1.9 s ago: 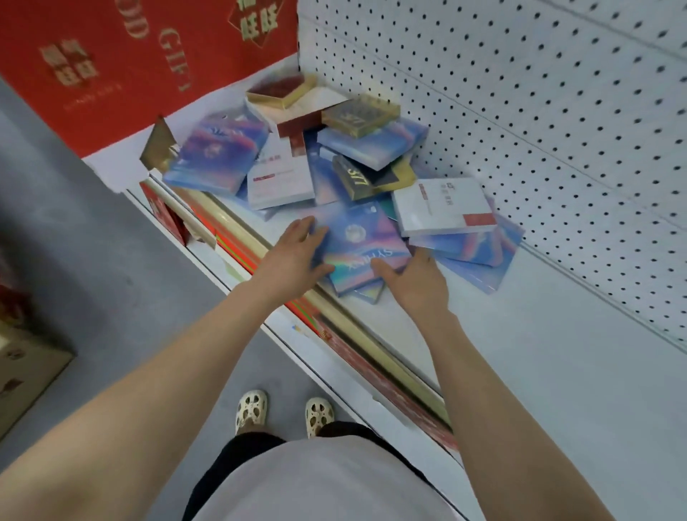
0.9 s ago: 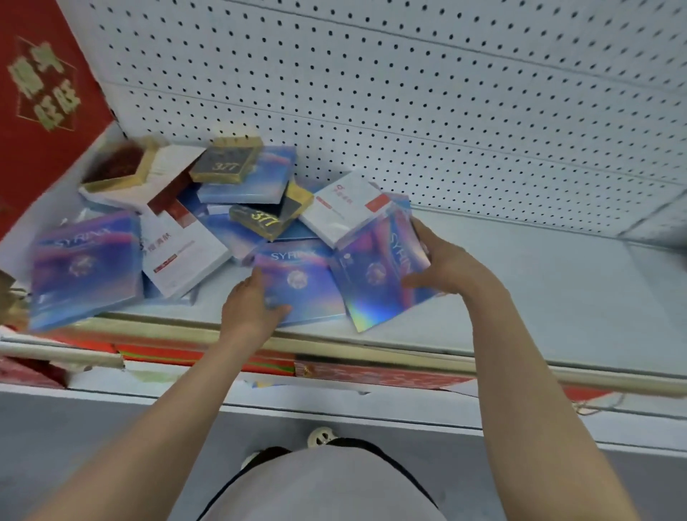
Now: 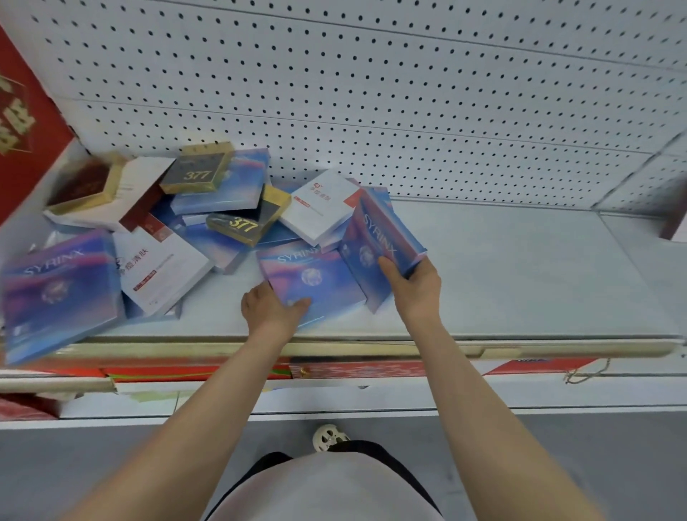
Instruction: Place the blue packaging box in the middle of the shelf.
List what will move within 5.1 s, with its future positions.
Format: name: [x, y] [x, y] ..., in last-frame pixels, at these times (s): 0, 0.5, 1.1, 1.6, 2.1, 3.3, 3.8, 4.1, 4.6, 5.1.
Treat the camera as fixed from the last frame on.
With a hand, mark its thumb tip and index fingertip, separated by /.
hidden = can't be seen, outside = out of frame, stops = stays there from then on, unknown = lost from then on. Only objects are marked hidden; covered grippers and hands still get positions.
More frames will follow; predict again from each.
blue holographic SYRINX box: [378, 249] [429, 285] [608, 380] outside outside outside outside outside stops
blue holographic SYRINX box: [311, 279] [310, 301] [478, 322] [684, 348] outside outside outside outside outside outside
left hand: [305, 294]/[276, 291] [280, 314]/[278, 299] [462, 306]/[465, 300] outside outside outside outside outside outside outside
right hand: [381, 257]/[396, 272] [459, 273]/[463, 277] [662, 385]/[669, 391] outside outside outside outside outside outside outside

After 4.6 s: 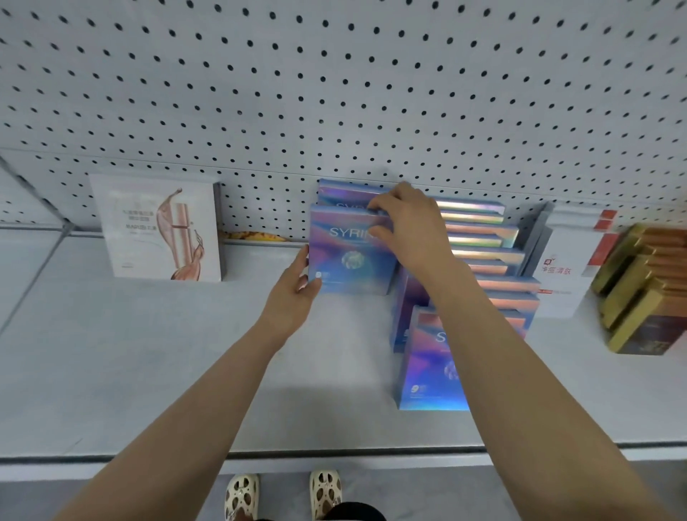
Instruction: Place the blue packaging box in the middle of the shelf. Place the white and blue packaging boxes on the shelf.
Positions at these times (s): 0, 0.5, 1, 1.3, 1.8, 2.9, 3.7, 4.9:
left hand: [317, 276]/[310, 242] [321, 277]/[316, 243] [124, 368]/[135, 344] outside outside outside outside outside
right hand: [376, 227]/[376, 207] [392, 225]/[384, 209] [231, 312]/[226, 300] [53, 432]/[53, 418] outside outside outside outside

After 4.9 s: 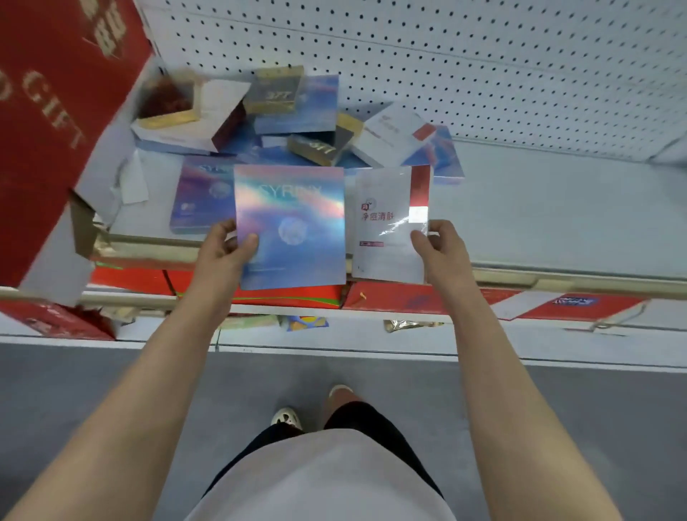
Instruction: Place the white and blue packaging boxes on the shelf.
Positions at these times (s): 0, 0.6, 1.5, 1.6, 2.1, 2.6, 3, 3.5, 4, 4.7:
blue holographic SYRINX box: [291, 227] [548, 255] outside outside outside outside outside outside stops
white box with red corner: [391, 223] [653, 286] outside outside outside outside outside outside outside outside
left hand: [256, 238]/[250, 223] [505, 254]/[510, 235] outside outside outside outside outside outside outside outside
right hand: [414, 231]/[416, 230] [674, 309]/[673, 299] outside outside outside outside outside outside outside outside

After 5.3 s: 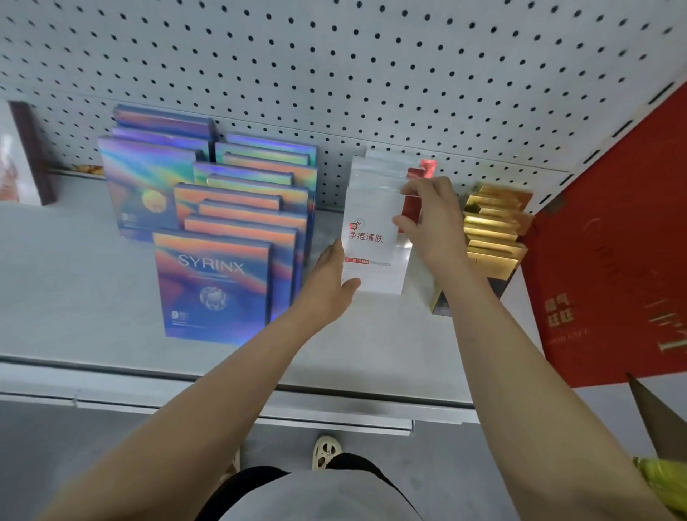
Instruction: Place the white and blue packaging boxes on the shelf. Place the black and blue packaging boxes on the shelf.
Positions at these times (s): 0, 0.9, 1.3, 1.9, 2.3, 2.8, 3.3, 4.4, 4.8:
left hand: [354, 278]/[351, 239] outside outside outside outside outside outside outside outside
right hand: [397, 219]/[404, 191] [118, 313]/[118, 305] outside outside outside outside outside outside outside

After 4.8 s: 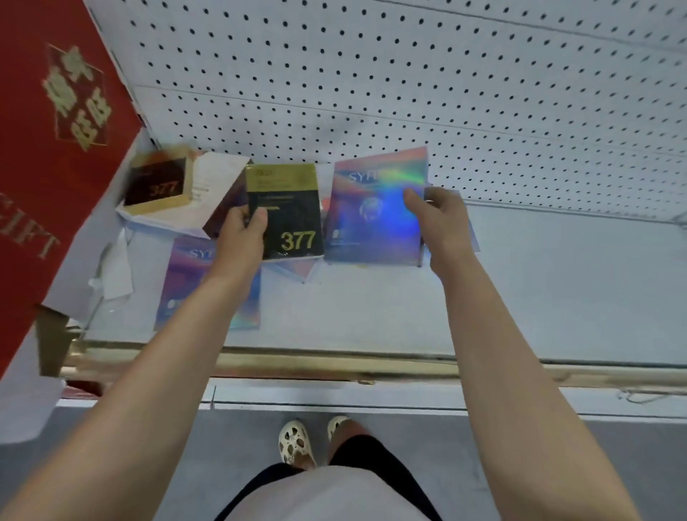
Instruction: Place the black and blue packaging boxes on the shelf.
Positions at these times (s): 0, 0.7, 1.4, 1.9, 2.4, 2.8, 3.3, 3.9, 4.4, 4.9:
black and gold 377 box: [284, 212] [530, 326] outside outside outside outside outside outside outside outside
blue holographic SYRINX box: [376, 208] [633, 377] outside outside outside outside outside outside stops
left hand: [260, 208]/[262, 212] [517, 322]/[519, 323] outside outside outside outside outside outside outside outside
right hand: [406, 195]/[406, 208] outside outside outside outside outside outside outside outside outside

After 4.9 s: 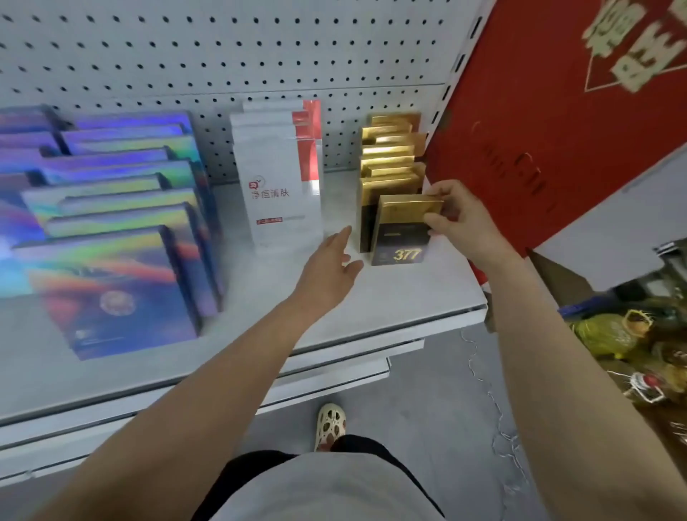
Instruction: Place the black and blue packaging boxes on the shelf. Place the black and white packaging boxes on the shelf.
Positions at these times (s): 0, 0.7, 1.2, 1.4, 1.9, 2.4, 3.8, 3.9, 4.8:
black and gold 377 box: [405, 230] [404, 216] [399, 221] [399, 221] hidden hidden hidden hidden hidden
left hand: [360, 258]/[351, 224] [364, 239]/[360, 210] [194, 287]/[202, 266] [41, 378]/[51, 350] outside outside unknown
right hand: [424, 217]/[425, 195] [419, 202]/[426, 170] [281, 233]/[276, 226] [173, 299]/[167, 299] outside outside outside outside outside

